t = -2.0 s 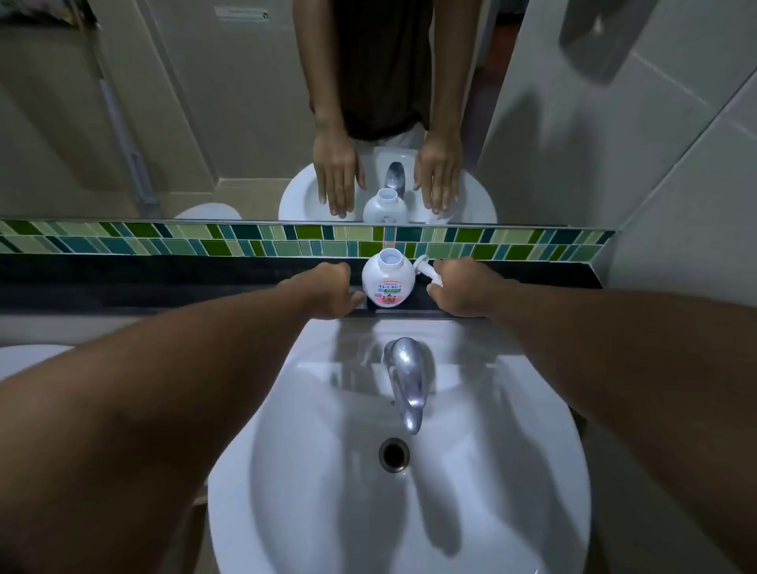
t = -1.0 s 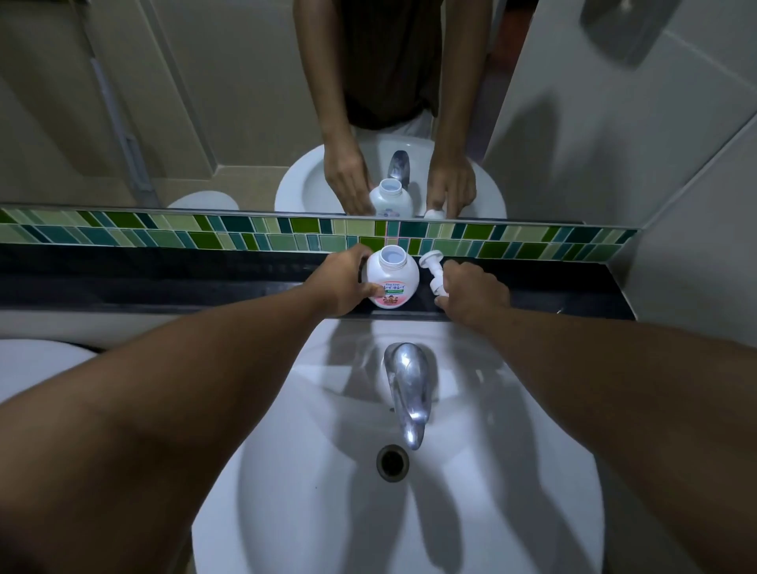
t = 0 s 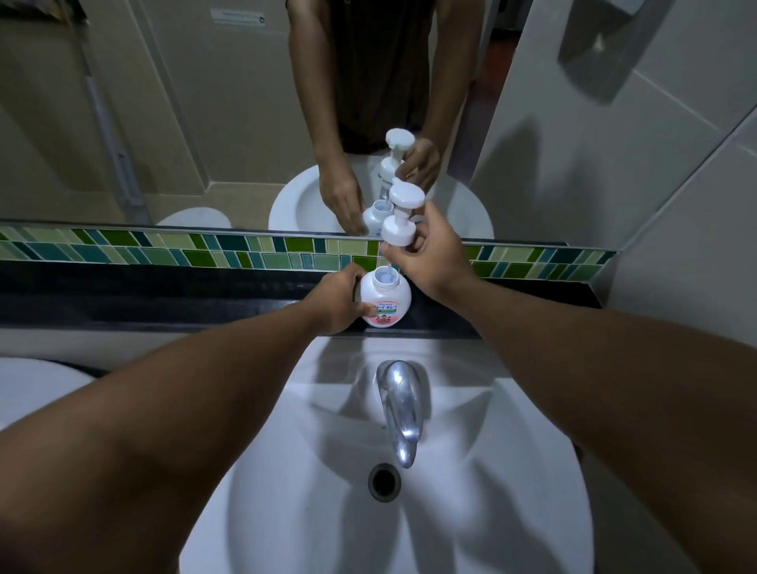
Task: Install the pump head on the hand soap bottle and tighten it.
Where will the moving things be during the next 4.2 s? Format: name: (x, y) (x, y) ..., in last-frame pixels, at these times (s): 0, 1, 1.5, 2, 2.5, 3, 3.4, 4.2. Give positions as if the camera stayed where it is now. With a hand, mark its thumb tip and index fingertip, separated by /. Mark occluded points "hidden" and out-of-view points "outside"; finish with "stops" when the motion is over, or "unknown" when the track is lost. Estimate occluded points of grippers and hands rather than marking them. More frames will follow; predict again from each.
white soap pump head: (401, 215) (390, 263) (387, 262) (388, 262) (392, 250) (386, 258) (389, 259) (393, 256)
left hand: (375, 314)/(364, 284) (376, 313)/(364, 283) (375, 312)/(374, 283) (375, 312)/(374, 283) (377, 301)/(377, 271) (372, 309)/(368, 278) (374, 310)/(372, 282) (378, 304)/(375, 276)
right hand: (383, 250)/(400, 212) (371, 290)/(390, 262) (369, 291)/(386, 269) (383, 287)/(385, 269) (371, 272)/(391, 241) (367, 290)/(386, 262) (367, 288)/(394, 264) (364, 278)/(400, 266)

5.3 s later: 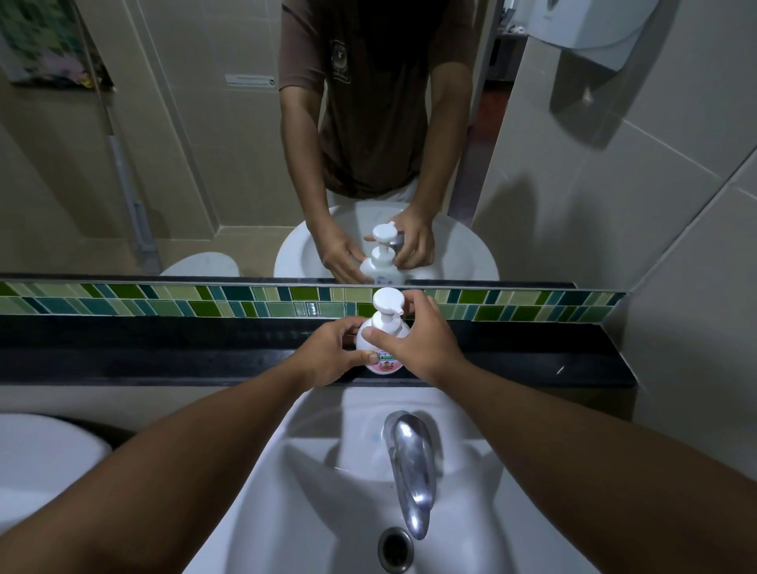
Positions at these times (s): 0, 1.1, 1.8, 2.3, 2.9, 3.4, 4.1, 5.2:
right hand: (368, 335)/(392, 306) (367, 321)/(395, 311) (378, 336)/(385, 315) (375, 333)/(391, 314) (366, 308)/(384, 282) (379, 306)/(387, 279) stops

